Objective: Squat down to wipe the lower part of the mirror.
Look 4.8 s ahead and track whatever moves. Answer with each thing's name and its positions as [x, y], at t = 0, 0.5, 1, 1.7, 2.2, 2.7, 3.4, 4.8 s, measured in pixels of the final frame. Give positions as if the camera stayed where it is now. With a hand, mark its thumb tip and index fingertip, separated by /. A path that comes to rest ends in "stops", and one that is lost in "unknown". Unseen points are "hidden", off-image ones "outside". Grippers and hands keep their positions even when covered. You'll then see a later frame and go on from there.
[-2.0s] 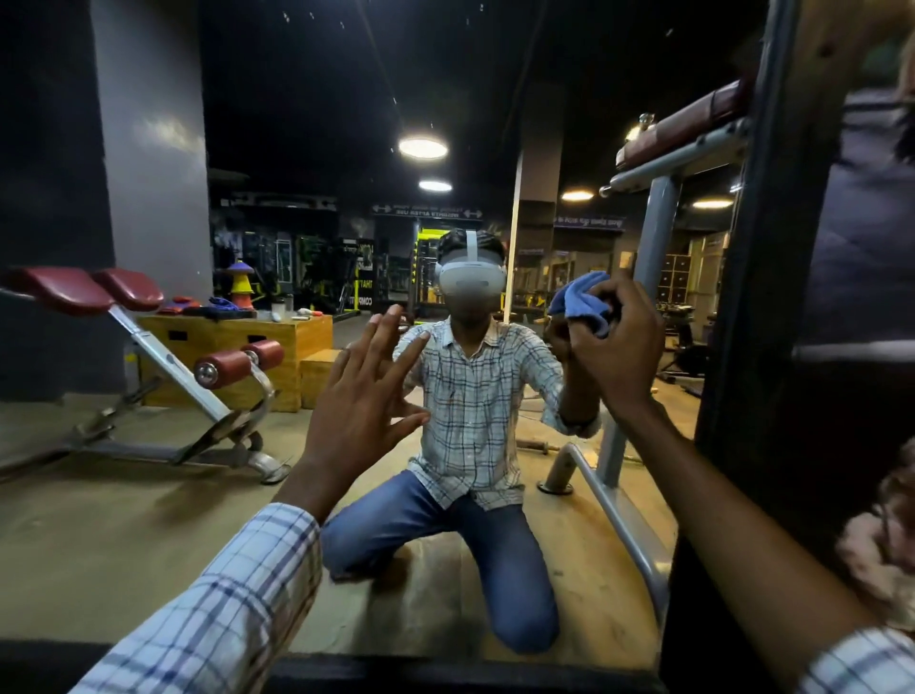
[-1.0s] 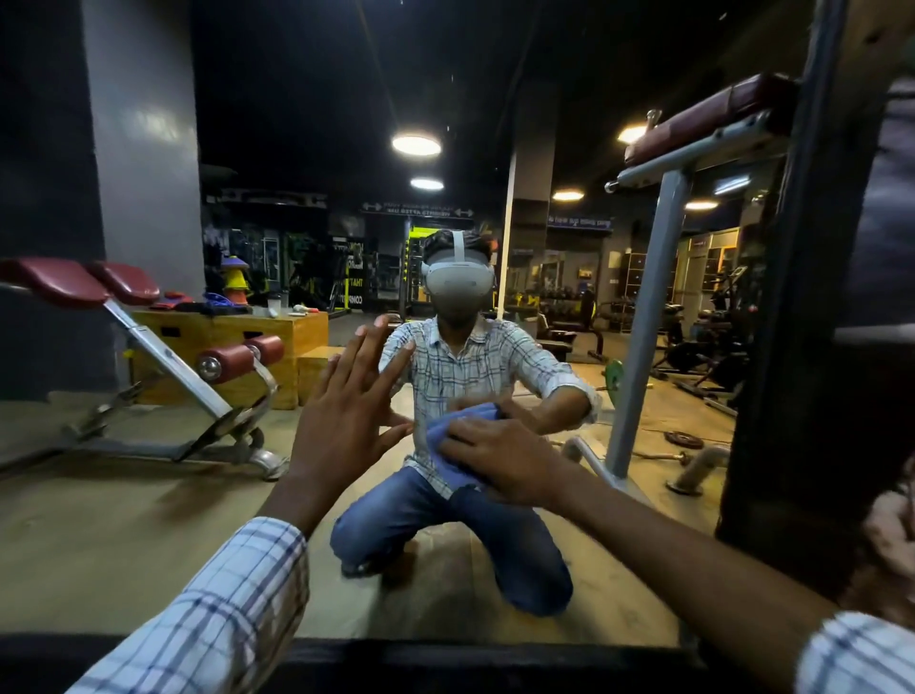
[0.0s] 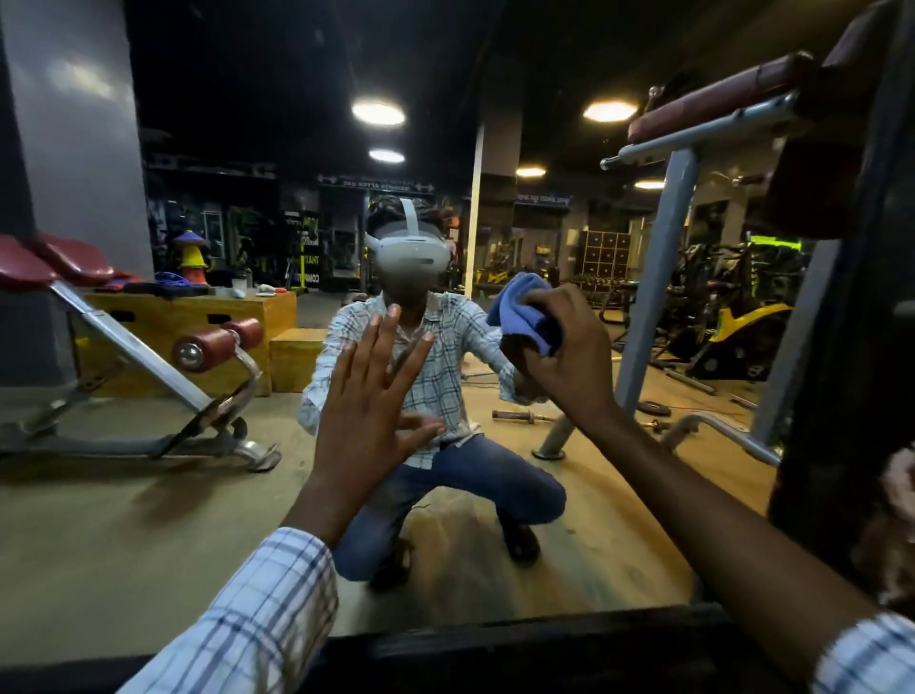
blue cleaning cloth: [526, 313] [525, 317] [526, 325] [475, 334] [453, 453] [395, 461] [352, 468] [261, 334]
left hand: [441, 420]/[419, 330] [433, 412]/[416, 329] [436, 418]/[417, 331] [442, 417]/[419, 333] [406, 427]/[391, 343] [330, 459]/[318, 357] [280, 473]/[249, 380] [149, 495]/[91, 386]
right hand: [513, 336]/[526, 302] [515, 338]/[526, 307] [512, 344]/[526, 313] [491, 349]/[475, 314] [474, 474]/[447, 445] [403, 465]/[389, 449] [375, 485]/[351, 458] [274, 355]/[262, 329]

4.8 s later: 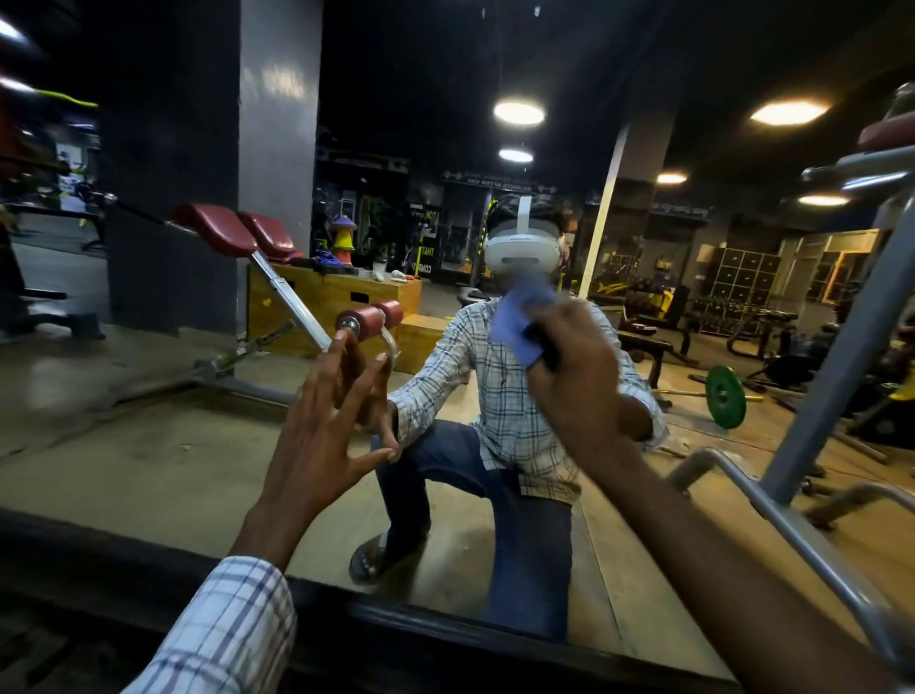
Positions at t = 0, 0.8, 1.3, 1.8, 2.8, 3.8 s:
blue cleaning cloth: [520, 325] [497, 317] [449, 316] [341, 311] [342, 313] [272, 418]
left hand: [396, 455]/[374, 351] [338, 440]/[346, 341] [281, 388]/[297, 281] [230, 366]/[233, 269] [222, 372]/[213, 283] [203, 388]/[198, 301]
right hand: [527, 347]/[524, 321] [500, 346]/[500, 307] [443, 338]/[449, 310] [338, 321]/[347, 304] [341, 334]/[340, 301] [283, 440]/[268, 412]

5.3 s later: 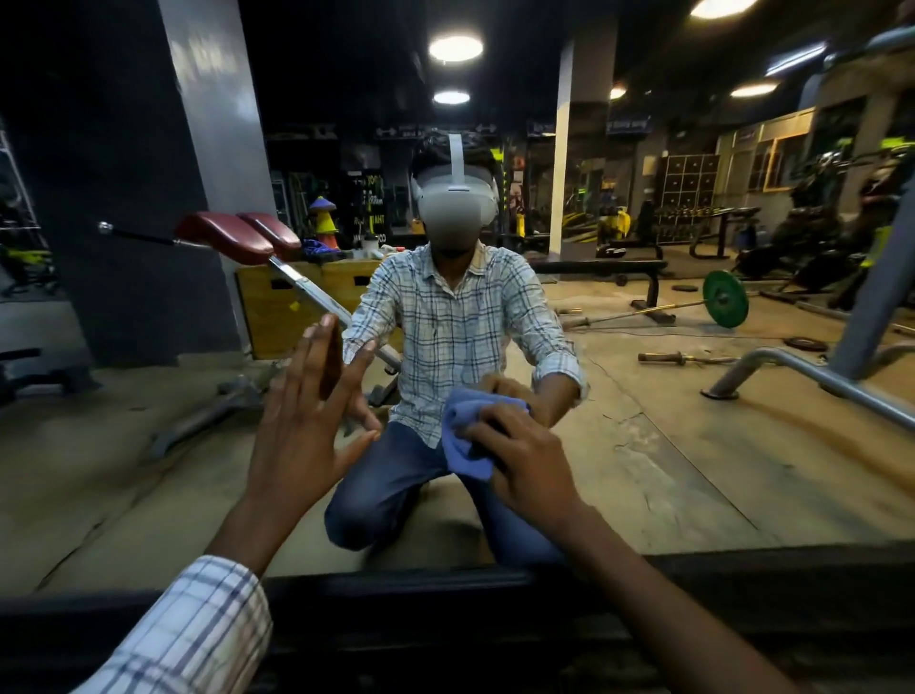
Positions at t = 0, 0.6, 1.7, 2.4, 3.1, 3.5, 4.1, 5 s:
blue cleaning cloth: [470, 434] [375, 432] [387, 345] [386, 345] [391, 287] [311, 330] [304, 336] [296, 325]
left hand: [376, 432]/[359, 339] [313, 431]/[281, 334] [315, 427]/[281, 335] [309, 427]/[276, 334] [248, 442]/[215, 352] [230, 453]/[196, 356] [188, 470]/[152, 368] [136, 454]/[111, 366]
right hand: [487, 452]/[463, 431] [382, 449]/[364, 430] [401, 372]/[391, 333] [391, 368]/[386, 333] [384, 316]/[390, 288] [326, 354]/[311, 327] [310, 361]/[304, 326] [291, 348]/[298, 320]

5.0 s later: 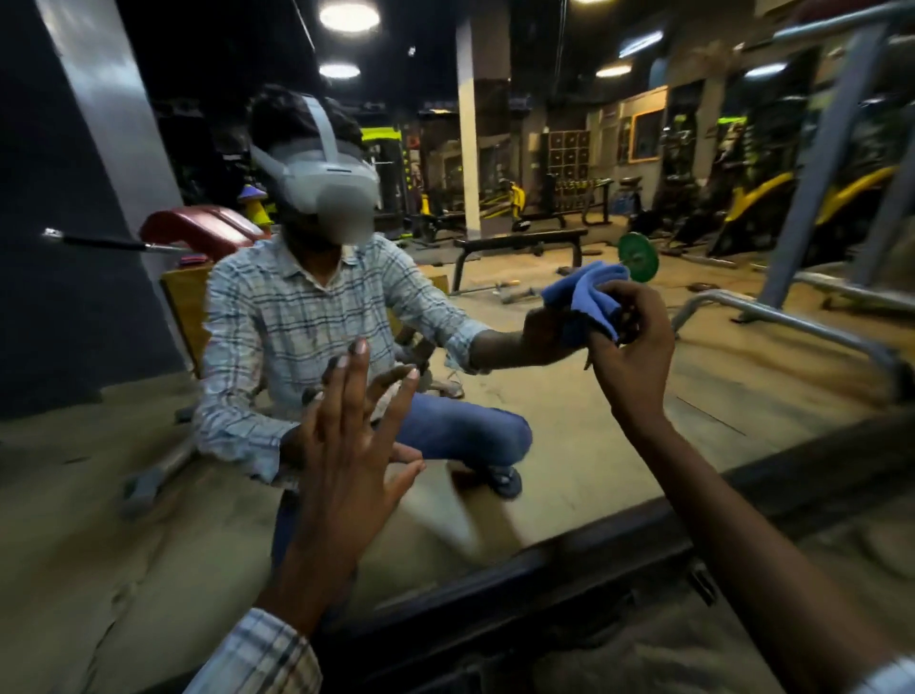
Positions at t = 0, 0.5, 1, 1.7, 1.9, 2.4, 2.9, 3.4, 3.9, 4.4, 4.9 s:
blue cleaning cloth: [598, 299] [593, 315] [481, 319] [490, 483] [610, 438] [498, 385] [336, 389] [388, 483] [388, 478] [391, 478] [346, 358]
left hand: [416, 459]/[401, 370] [410, 459]/[396, 367] [412, 459]/[392, 366] [412, 458]/[396, 368] [416, 454]/[395, 369] [360, 477]/[339, 375] [236, 495]/[167, 394] [229, 498]/[163, 410] [237, 494]/[165, 409] [239, 488]/[167, 409] [204, 517]/[146, 421]
right hand: [591, 322]/[604, 294] [591, 330]/[601, 296] [489, 348]/[483, 310] [500, 508]/[482, 468] [599, 446]/[621, 427] [494, 405]/[504, 367] [365, 397]/[334, 374] [397, 503]/[386, 464] [386, 500]/[386, 467] [393, 505]/[384, 466] [349, 389]/[353, 353]

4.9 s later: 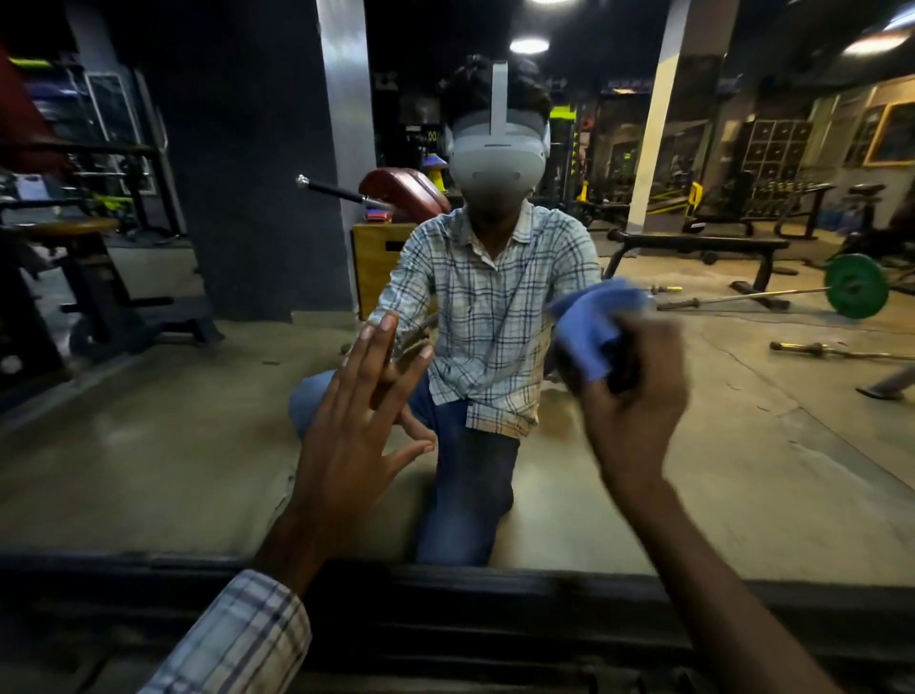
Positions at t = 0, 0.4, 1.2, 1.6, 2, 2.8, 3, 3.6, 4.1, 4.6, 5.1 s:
blue cleaning cloth: [596, 328] [554, 304] [366, 379] [320, 413] [316, 409] [306, 403] [292, 403] [312, 403] [171, 372] [330, 402] [224, 441]
left hand: [430, 440]/[417, 344] [398, 445]/[368, 355] [305, 460]/[261, 354] [257, 454]/[222, 351] [206, 446]/[174, 357] [168, 445]/[132, 355] [169, 445]/[132, 354] [164, 442]/[127, 353] [118, 451]/[80, 360] [113, 452]/[77, 364] [110, 454]/[70, 364]
right hand: [591, 359]/[606, 325] [546, 335]/[559, 303] [391, 408]/[364, 372] [326, 439]/[314, 406] [321, 436]/[312, 408] [308, 428]/[301, 404] [295, 428]/[290, 406] [311, 425]/[309, 408] [182, 392]/[176, 367] [324, 423]/[336, 399] [230, 469]/[213, 433]

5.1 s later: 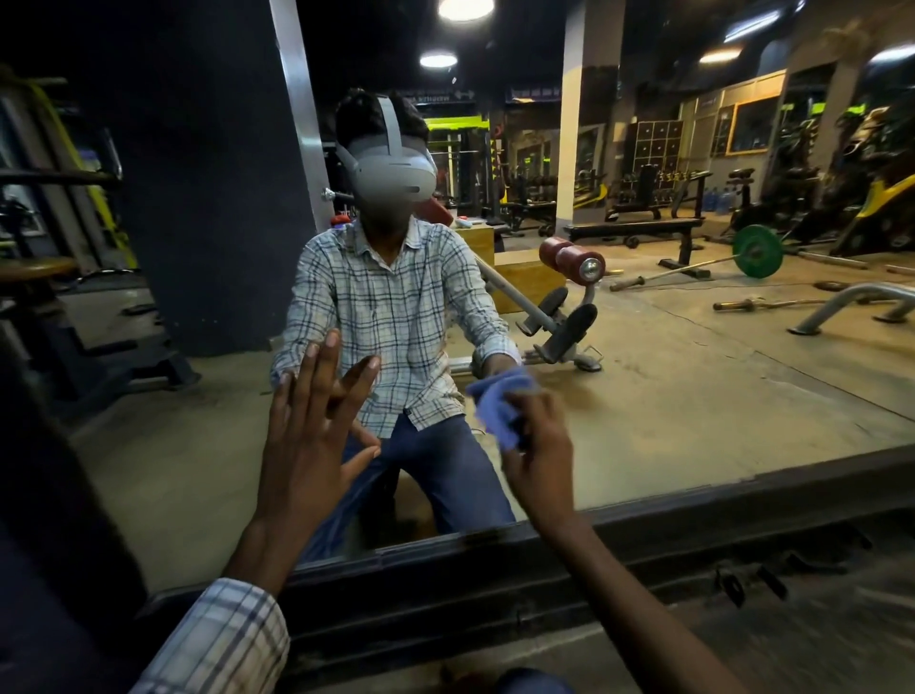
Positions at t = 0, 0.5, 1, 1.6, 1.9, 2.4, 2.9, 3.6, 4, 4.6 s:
blue cleaning cloth: [502, 408] [457, 341] [418, 322] [373, 415] [321, 425] [245, 376] [162, 322] [59, 441] [136, 504] [347, 594]
left hand: [375, 446]/[362, 358] [319, 466]/[288, 370] [276, 472]/[242, 376] [257, 479]/[236, 383] [204, 493]/[187, 397] [151, 508]/[120, 405] [92, 513]/[13, 408] [81, 539]/outside [81, 552]/outside [337, 590]/[338, 576]
right hand: [506, 433]/[500, 400] [465, 363]/[466, 331] [430, 350]/[432, 308] [386, 435]/[375, 401] [344, 458]/[319, 419] [266, 401]/[250, 362] [183, 360]/[163, 292] [89, 464]/[75, 438] [169, 524]/[143, 505] [353, 628]/[355, 587]

